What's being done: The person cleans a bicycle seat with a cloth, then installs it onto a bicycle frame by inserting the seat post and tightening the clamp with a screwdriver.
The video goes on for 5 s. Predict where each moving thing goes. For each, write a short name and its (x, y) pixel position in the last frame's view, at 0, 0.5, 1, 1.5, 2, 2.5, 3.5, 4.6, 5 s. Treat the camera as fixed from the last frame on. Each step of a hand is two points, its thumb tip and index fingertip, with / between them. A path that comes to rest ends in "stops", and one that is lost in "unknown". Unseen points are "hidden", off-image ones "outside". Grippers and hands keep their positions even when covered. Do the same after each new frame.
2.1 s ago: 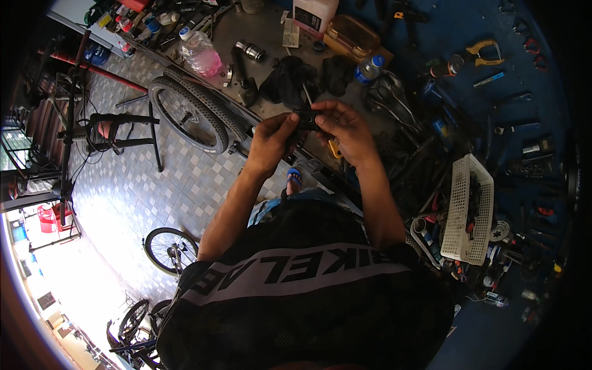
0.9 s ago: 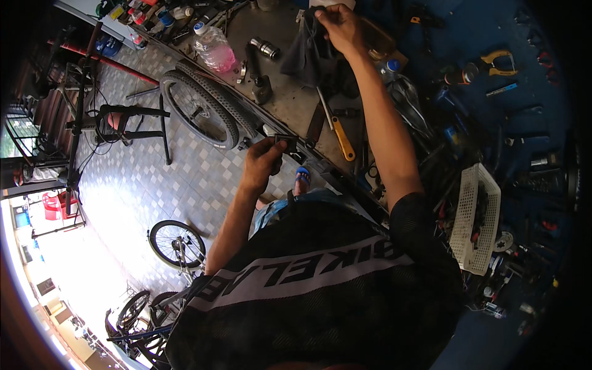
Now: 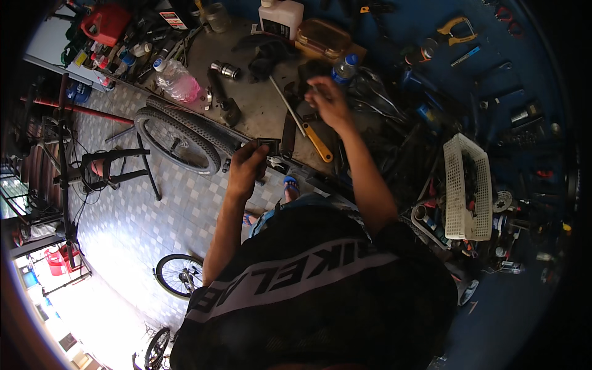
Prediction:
black bicycle saddle: (374, 93) (374, 93) (374, 93) (374, 93) (372, 94) (339, 90) (167, 311) (151, 327) (159, 343)
black saddle clamp plate: (267, 146) (312, 112) (315, 107) (322, 107) (316, 107) (281, 127) (200, 328) (173, 327) (179, 344)
black saddle clamp cradle: hidden hidden (340, 132) (369, 134) (366, 116) (355, 124) (199, 307) (178, 311) (182, 325)
left hand: (266, 145)/(267, 151) (310, 109)/(314, 112) (315, 104)/(317, 106) (324, 106)/(320, 100) (314, 104)/(312, 96) (280, 132)/(271, 116) (209, 327)/(196, 324) (186, 328)/(171, 328) (191, 341)/(175, 346)
right hand: (310, 93)/(311, 84) (327, 138)/(330, 132) (339, 134)/(341, 126) (378, 121)/(368, 124) (373, 108)/(370, 106) (364, 109)/(352, 104) (178, 297)/(179, 301) (154, 305)/(160, 314) (161, 321)/(167, 331)

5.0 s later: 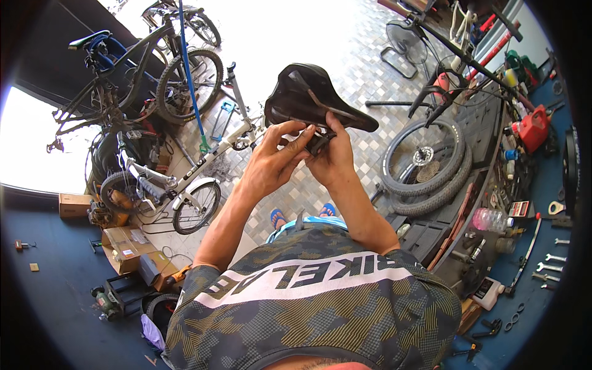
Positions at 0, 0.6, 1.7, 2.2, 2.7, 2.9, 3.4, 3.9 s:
black bicycle saddle: (313, 97) (249, 114) (239, 120) (231, 113) (227, 115) (226, 114) (226, 116) (218, 115)
black saddle clamp plate: (310, 135) (255, 151) (216, 147) (208, 136) (212, 136) (210, 136) (211, 136) (201, 132)
black saddle clamp cradle: (320, 143) (277, 155) (256, 156) (250, 150) (244, 149) (243, 147) (240, 146) (233, 141)
left hand: (305, 155)/(314, 131) (260, 173)/(258, 151) (225, 151)/(215, 141) (215, 136)/(208, 128) (223, 133)/(213, 128) (224, 132)/(216, 127) (227, 134)/(215, 126) (214, 132)/(203, 121)
right hand: (332, 114)/(314, 112) (279, 123)/(261, 126) (260, 126)/(253, 132) (253, 117)/(247, 124) (243, 119)/(238, 124) (241, 119)/(236, 123) (239, 120)/(234, 126) (230, 117)/(227, 105)

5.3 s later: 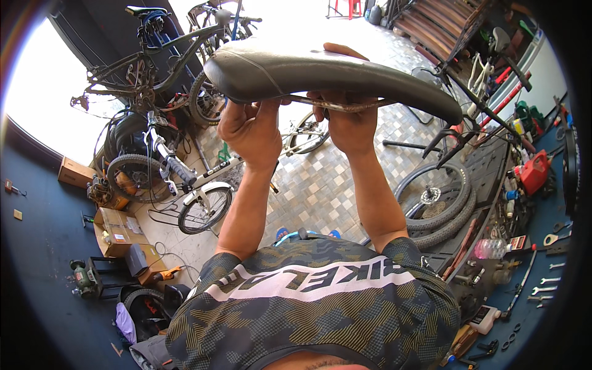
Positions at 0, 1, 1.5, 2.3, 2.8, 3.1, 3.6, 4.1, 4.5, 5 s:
black bicycle saddle: (324, 76) outside outside outside outside outside (317, 15) (311, 16) (298, 15) (303, 17)
black saddle clamp plate: hidden outside outside outside (240, 21) (287, 47) (258, 44) (250, 33) (263, 34) (267, 36)
black saddle clamp cradle: hidden (328, 17) (324, 12) (321, 22) (323, 26) (317, 44) (315, 56) (310, 56) (300, 58) (306, 60)
left hand: (279, 95)/(259, 79) outside outside (263, 2)/outside (250, 23)/(235, 11) (292, 48)/(281, 41) (250, 38)/(261, 45) (252, 39)/(253, 37) (265, 32)/(262, 26) (269, 30)/(264, 21)
right hand: (324, 81)/(325, 54) outside outside outside outside (322, 11)/(316, 9) (319, 26)/(312, 26) (314, 27)/(308, 30) (303, 25)/(293, 30) (306, 28)/(296, 33)

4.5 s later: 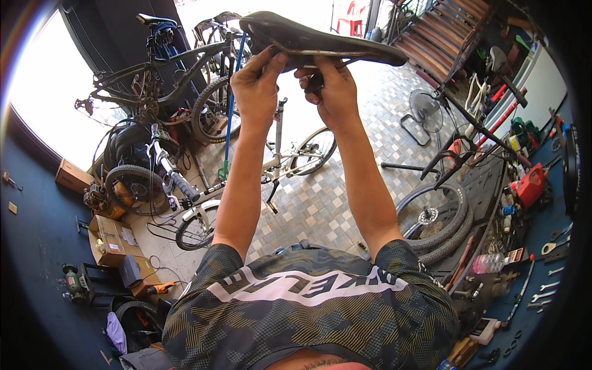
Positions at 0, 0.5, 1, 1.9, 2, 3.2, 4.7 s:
black bicycle saddle: (314, 42) (319, 44) (315, 50) (324, 64) (323, 63) (324, 62) (288, 55)
black saddle clamp plate: (280, 57) (285, 60) (292, 71) (310, 88) (309, 87) (310, 81) hidden
black saddle clamp cradle: (314, 83) (320, 86) (318, 92) (338, 104) (338, 101) (336, 101) (314, 92)
left hand: (283, 56)/(279, 49) (287, 54)/(282, 44) (295, 65)/(294, 57) (306, 79)/(306, 70) (307, 79)/(307, 70) (303, 76)/(302, 81) (280, 64)/(280, 59)
right hand: (319, 52)/(309, 55) (322, 55)/(311, 59) (319, 62)/(309, 67) (344, 74)/(319, 87) (345, 71)/(321, 85) (349, 70)/(323, 73) (292, 64)/(290, 72)

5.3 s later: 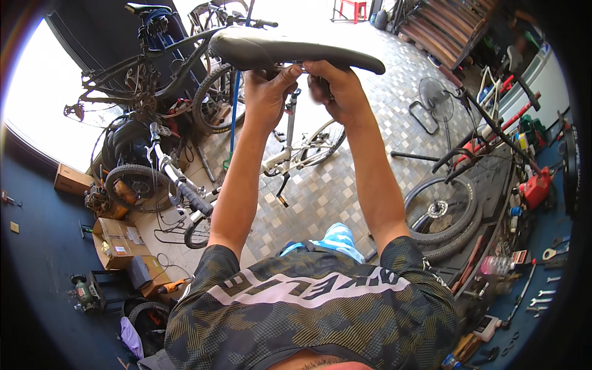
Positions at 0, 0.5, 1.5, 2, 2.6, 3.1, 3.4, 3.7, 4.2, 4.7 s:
black bicycle saddle: (289, 51) (327, 29) (290, 27) (288, 25) (285, 28) (288, 33) (287, 44) (274, 61) (287, 84) hidden
black saddle clamp cradle: (321, 90) (354, 52) (326, 44) (325, 41) (322, 44) (318, 51) (316, 58) (304, 74) hidden hidden
left hand: (296, 68)/(285, 57) (338, 37)/(325, 32) (296, 33)/(288, 29) (283, 35)/(276, 30) (284, 39)/(277, 31) (293, 44)/(288, 37) (296, 53)/(289, 46) (275, 66)/(270, 63) (280, 78)/(285, 75) (303, 73)/(310, 84)
right hand: (308, 63)/(308, 65) (341, 36)/(338, 39) (309, 32)/(308, 32) (312, 28)/(306, 19) (307, 30)/(305, 31) (304, 37)/(302, 39) (304, 46)/(300, 49) (287, 66)/(285, 66) (293, 76)/(293, 75) (310, 68)/(311, 59)

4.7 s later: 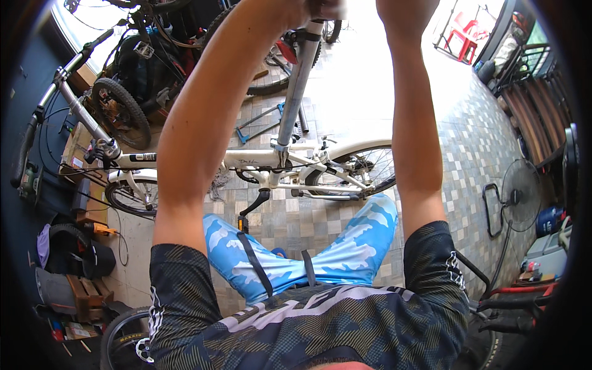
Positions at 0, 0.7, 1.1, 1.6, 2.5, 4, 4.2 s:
black saddle clamp cradle: hidden hidden hidden (370, 30) (365, 26) (367, 40) (366, 43)
left hand: outside outside outside outside outside (318, 1)/(302, 2) (323, 9)/(309, 4)
right hand: outside outside outside outside outside (358, 9)/(352, 9) (357, 14)/(353, 15)

